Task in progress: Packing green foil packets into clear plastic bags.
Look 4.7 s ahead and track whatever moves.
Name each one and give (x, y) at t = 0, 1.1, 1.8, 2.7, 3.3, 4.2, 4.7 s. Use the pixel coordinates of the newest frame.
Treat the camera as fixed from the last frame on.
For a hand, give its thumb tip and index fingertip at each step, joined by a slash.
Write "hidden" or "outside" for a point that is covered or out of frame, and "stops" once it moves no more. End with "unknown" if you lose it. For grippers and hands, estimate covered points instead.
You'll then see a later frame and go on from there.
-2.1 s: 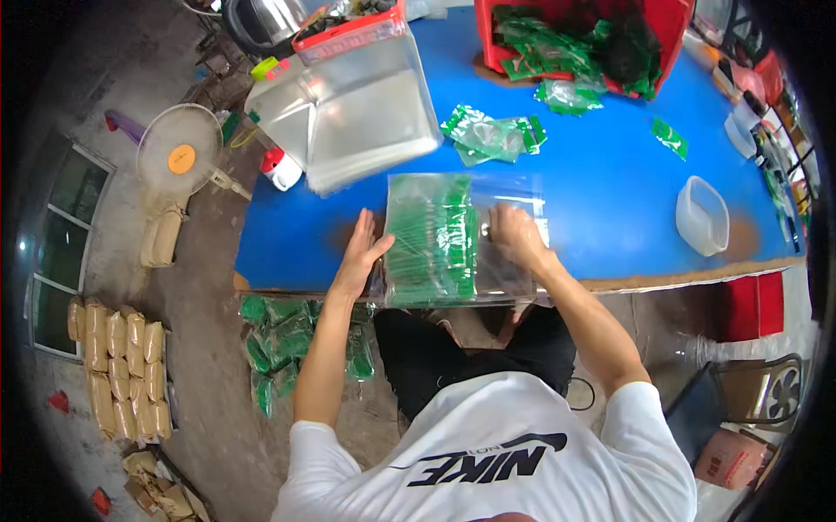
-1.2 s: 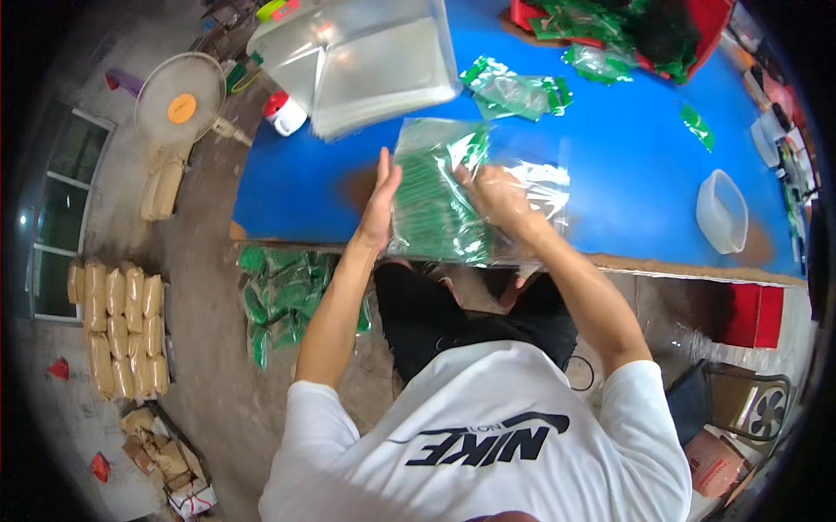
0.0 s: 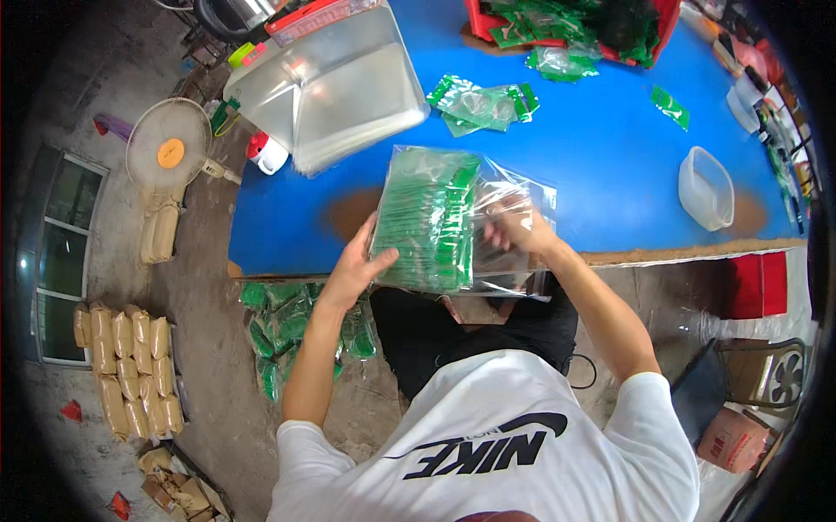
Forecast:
clear plastic bag of green packets: (444, 222) (443, 210) (356, 204) stops
red plastic bin: (575, 23) (575, 23) (575, 23) (575, 23) outside (594, 15) (600, 29)
pile of loose green packets: (481, 104) (481, 104) (481, 104) (533, 100) (535, 121) (551, 156) (552, 161)
left hand: (400, 250)/(383, 210) (465, 232)/(454, 179) (484, 157)/(457, 117) (533, 133)/(500, 79) (542, 157)/(518, 99) (545, 182)/(541, 131) (545, 179)/(541, 127)
right hand: (481, 205)/(479, 213) (552, 183)/(533, 187) (658, 125)/(673, 110) (541, 100)/(553, 82) (664, 34)/(670, 35) (695, 95)/(697, 91) (611, 53)/(586, 16)

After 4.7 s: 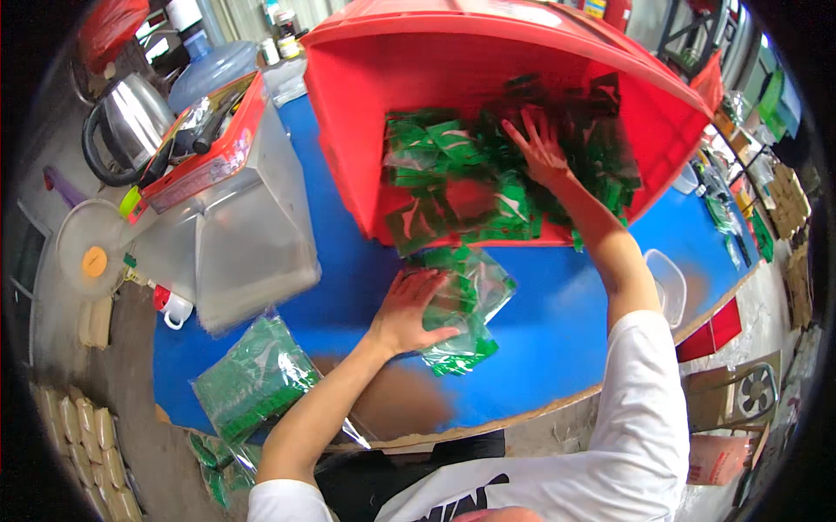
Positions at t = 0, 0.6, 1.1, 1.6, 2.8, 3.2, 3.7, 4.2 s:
clear plastic bag of green packets: (259, 381) (259, 381) (259, 381) (259, 381) (225, 382) stops
stack of green foil packets: hidden hidden hidden hidden hidden (402, 385) (359, 431) (373, 429)
pile of loose green packets: (460, 307) (462, 308) (427, 316) (423, 348) (423, 304) (435, 297) stops
left hand: (452, 331)/(445, 275) (452, 322)/(440, 276) (429, 374)/(365, 343) (437, 395)/(365, 351) (232, 369)/(204, 342) (270, 403)/(261, 402) (367, 452)/(368, 441) (383, 452)/(385, 434)
right hand: (531, 153)/(504, 116) (427, 231)/(439, 201) (404, 285)/(441, 232) (477, 301)/(516, 263) (391, 312)/(411, 267) (378, 435)/(388, 393) (436, 440)/(429, 400) (419, 418)/(422, 411)

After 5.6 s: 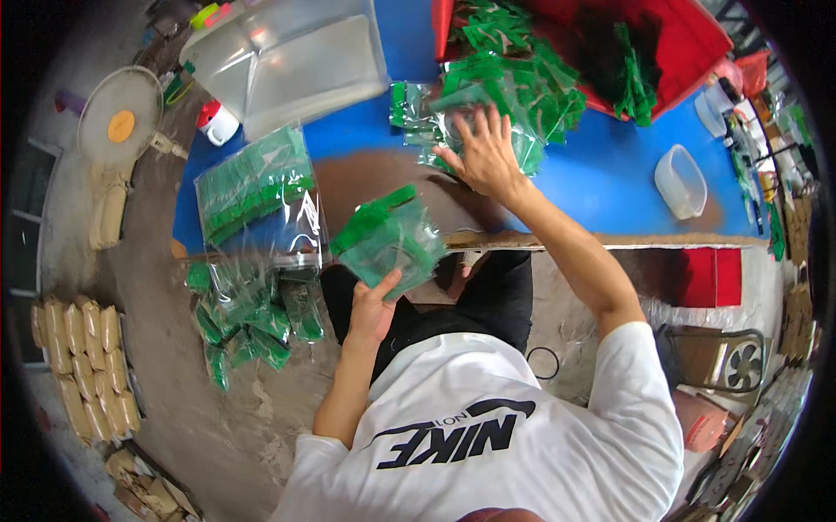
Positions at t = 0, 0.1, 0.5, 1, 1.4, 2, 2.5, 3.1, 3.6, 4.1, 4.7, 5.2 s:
stack of green foil packets: (388, 243) (377, 246) (404, 261) (405, 255) (410, 259) (414, 250) (401, 252) (422, 262) (410, 258) (372, 267) (385, 265) (362, 284)
left hand: (398, 275)/(394, 256) (389, 275)/(384, 257) (407, 288)/(409, 268) (412, 283)/(414, 264) (417, 288)/(421, 266) (423, 280)/(421, 255) (405, 281)/(408, 259) (420, 286)/(428, 263) (415, 291)/(419, 263) (378, 300)/(378, 270) (394, 304)/(389, 272) (357, 331)/(365, 298)
right hand: (441, 145)/(460, 118) (433, 199)/(438, 165) (484, 214)/(486, 180) (471, 244)/(467, 213) (479, 224)/(479, 192) (476, 241)/(464, 210) (501, 208)/(499, 178) (492, 217)/(494, 180) (483, 221)/(482, 185) (446, 251)/(443, 227) (444, 280)/(427, 256) (406, 255)/(401, 216)

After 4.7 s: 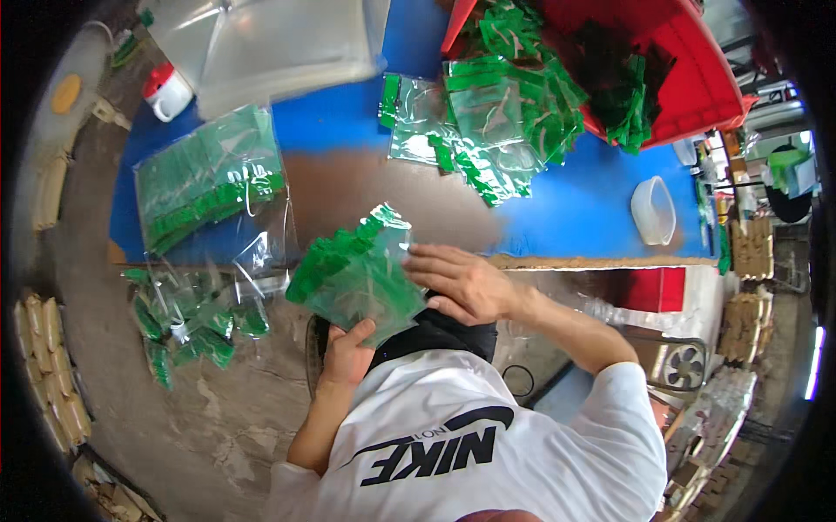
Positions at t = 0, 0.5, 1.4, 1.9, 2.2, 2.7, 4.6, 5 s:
stack of green foil packets: (358, 281) (332, 302) (337, 259) (358, 269) (349, 274) (350, 264) (351, 266) (342, 265)
left hand: (372, 326)/(361, 287) (332, 356)/(336, 318) (339, 304)/(331, 272) (360, 311)/(352, 280) (340, 323)/(348, 286) (349, 306)/(355, 274) (335, 313)/(345, 280) (332, 309)/(340, 276)
right hand: (430, 303)/(411, 277) (389, 277)/(384, 231) (441, 175)/(440, 145) (476, 195)/(479, 163) (408, 235)/(415, 218) (415, 258)/(408, 231) (441, 185)/(454, 152) (433, 187)/(438, 158)

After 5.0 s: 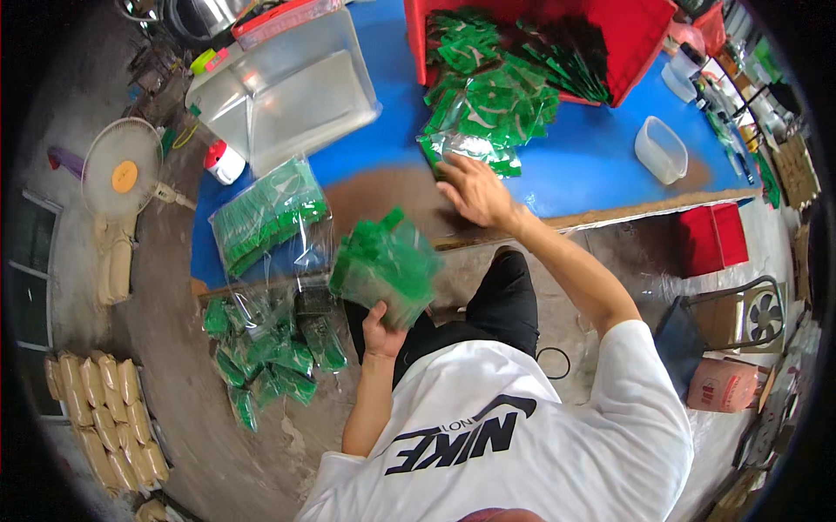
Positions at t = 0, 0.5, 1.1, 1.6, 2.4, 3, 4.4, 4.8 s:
clear plastic bag of green packets: (272, 222) (272, 222) (272, 222) (272, 222) (272, 222) (272, 222) (289, 228) (279, 224)
stack of green foil packets: (387, 268) (371, 197) (398, 193) (397, 198) (387, 270) (409, 243) (444, 188) (412, 210)
left hand: (382, 303)/(388, 279) (396, 243)/(379, 205) (416, 231)/(355, 172) (413, 229)/(370, 175) (343, 241)/(367, 209) (313, 279)/(278, 254) (299, 287)/(297, 255) (302, 260)/(297, 248)
right hand: (442, 186)/(441, 163) (408, 253)/(409, 152) (412, 226)/(412, 165) (415, 235)/(418, 174) (435, 257)/(396, 261) (425, 266)/(440, 187) (450, 210)/(486, 154) (421, 232)/(452, 176)

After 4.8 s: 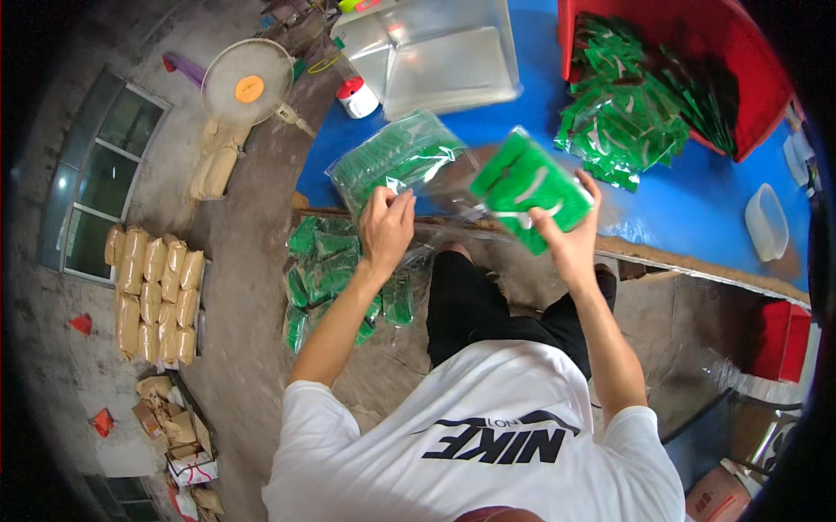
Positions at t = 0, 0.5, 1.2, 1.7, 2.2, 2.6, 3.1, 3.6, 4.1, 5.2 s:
clear plastic bag of green packets: (398, 167) (408, 164) (402, 167) (415, 170) (436, 190) (458, 187) (482, 181) (492, 190) (495, 195) (514, 189)
stack of green foil packets: (530, 191) (521, 202) (481, 201) (465, 174) (454, 173) (468, 155) (481, 140) (496, 146) (500, 147) (541, 152)
left hand: (411, 206)/(409, 193) (430, 189)/(430, 182) (448, 170)/(446, 164) (449, 175)/(452, 169) (379, 153)/(381, 143) (407, 183)/(418, 152) (436, 187)/(438, 145) (445, 187)/(436, 143) (458, 176)/(454, 129) (508, 169)/(496, 125)
right hand: (534, 212)/(576, 171) (520, 204)/(522, 192) (479, 196)/(490, 186) (461, 176)/(471, 171) (458, 167)/(486, 168) (473, 164)/(518, 151) (503, 210)/(516, 163) (537, 183)/(536, 167) (510, 208)/(500, 217) (536, 198)/(552, 176)

